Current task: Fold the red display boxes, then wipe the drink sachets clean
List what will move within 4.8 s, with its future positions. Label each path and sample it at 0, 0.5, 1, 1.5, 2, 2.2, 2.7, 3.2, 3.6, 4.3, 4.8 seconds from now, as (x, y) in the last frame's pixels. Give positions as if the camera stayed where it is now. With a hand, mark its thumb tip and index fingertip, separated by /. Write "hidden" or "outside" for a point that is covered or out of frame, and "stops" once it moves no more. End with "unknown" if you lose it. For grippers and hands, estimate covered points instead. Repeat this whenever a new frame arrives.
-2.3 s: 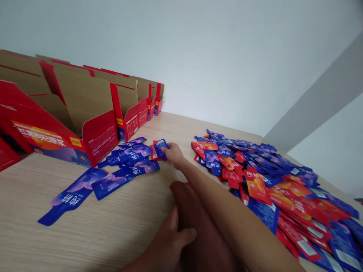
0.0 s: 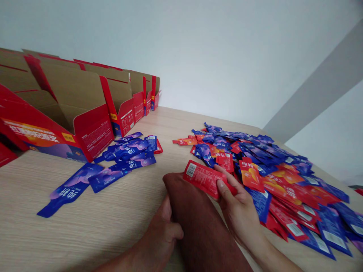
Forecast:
brown towel: (201, 223) (185, 216) (185, 214) (203, 224) (192, 214) (193, 208) (197, 213) (204, 208) (196, 229) (185, 219) (207, 213)
red drink sachet: (203, 178) (185, 187) (187, 188) (193, 158) (147, 143) (152, 144) stops
red drink sachet: (187, 141) (187, 141) (187, 141) (187, 141) (187, 141) (187, 141) (177, 135) (184, 214) (191, 186) (186, 206) (188, 232)
left hand: (188, 242)/(184, 185) (187, 245)/(188, 181) (189, 252)/(197, 187) (190, 247)/(190, 190) (187, 245)/(190, 185) (186, 241)/(191, 188) (188, 227)/(188, 188) (188, 239)/(191, 189) (186, 244)/(193, 181) (185, 245)/(190, 183) (183, 247)/(195, 195)
right hand: (216, 178)/(208, 166) (183, 217)/(183, 185) (185, 220)/(185, 185) (200, 154)/(197, 155) (156, 143)/(160, 141) (171, 142)/(173, 136) (180, 138)/(178, 134) (182, 246)/(182, 202) (187, 195)/(187, 169) (180, 217)/(181, 184) (176, 266)/(182, 199)

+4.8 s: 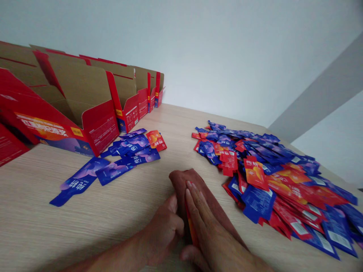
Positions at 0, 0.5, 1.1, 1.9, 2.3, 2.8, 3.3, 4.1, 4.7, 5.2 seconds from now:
brown towel: (211, 208) (203, 224) (197, 214) (198, 197) (202, 205) (196, 226) (197, 232) (207, 231) (203, 233) (220, 221)
red drink sachet: (191, 225) (200, 187) (154, 139) (148, 143) stops
red drink sachet: (198, 136) (198, 136) (198, 136) (188, 131) (183, 128) (188, 188) (188, 191) (198, 182) (195, 187) (186, 209)
left hand: (187, 238)/(198, 191) (192, 235)/(197, 187) (193, 237)/(200, 184) (192, 229)/(196, 185) (193, 202)/(198, 185) (192, 201)/(192, 178) (182, 186)/(195, 182) (200, 209)/(192, 181) (192, 197)/(194, 178) (181, 187)/(199, 189)
right hand: (180, 256)/(186, 194) (207, 198)/(200, 198) (155, 140)/(159, 138) (185, 140)/(187, 135) (184, 125)/(183, 121) (191, 193)/(187, 173) (184, 209)/(181, 179) (201, 189)/(193, 171) (192, 197)/(191, 175) (181, 260)/(181, 198)

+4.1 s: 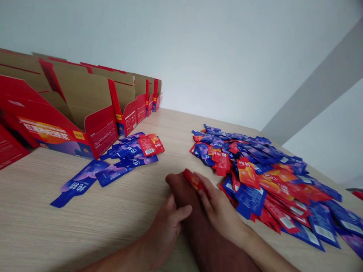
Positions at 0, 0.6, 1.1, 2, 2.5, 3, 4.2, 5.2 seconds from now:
brown towel: (203, 227) (199, 229) (215, 217) (199, 199) (197, 220) (193, 204) (204, 198) (208, 206)
red drink sachet: (194, 181) (191, 186) (183, 207) (181, 197) (153, 147) (133, 142) stops
left hand: (196, 205)/(189, 182) (189, 195)/(191, 178) (178, 187)/(196, 188) (173, 183)/(191, 180) (179, 185)/(192, 179) (184, 194)/(186, 177) (174, 185)/(191, 184) (169, 181)/(184, 179)
right hand: (197, 189)/(190, 171) (189, 196)/(188, 176) (179, 258)/(178, 197) (182, 223)/(175, 185) (156, 145)/(160, 138) unknown

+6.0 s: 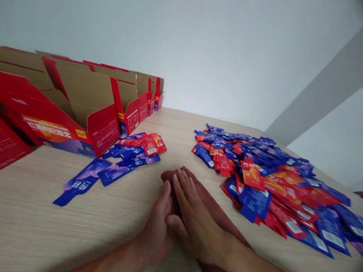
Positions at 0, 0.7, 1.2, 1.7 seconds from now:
brown towel: (211, 208) (208, 230) (209, 227) (197, 234)
blue drink sachet: (175, 198) (192, 175) (184, 165) hidden
left hand: (171, 180)/(189, 177) (188, 191)/(186, 176) (195, 208)/(181, 177) (194, 208)/(184, 175)
right hand: (168, 219)/(173, 178) (190, 182)/(187, 166) (179, 159)/(181, 161) unknown

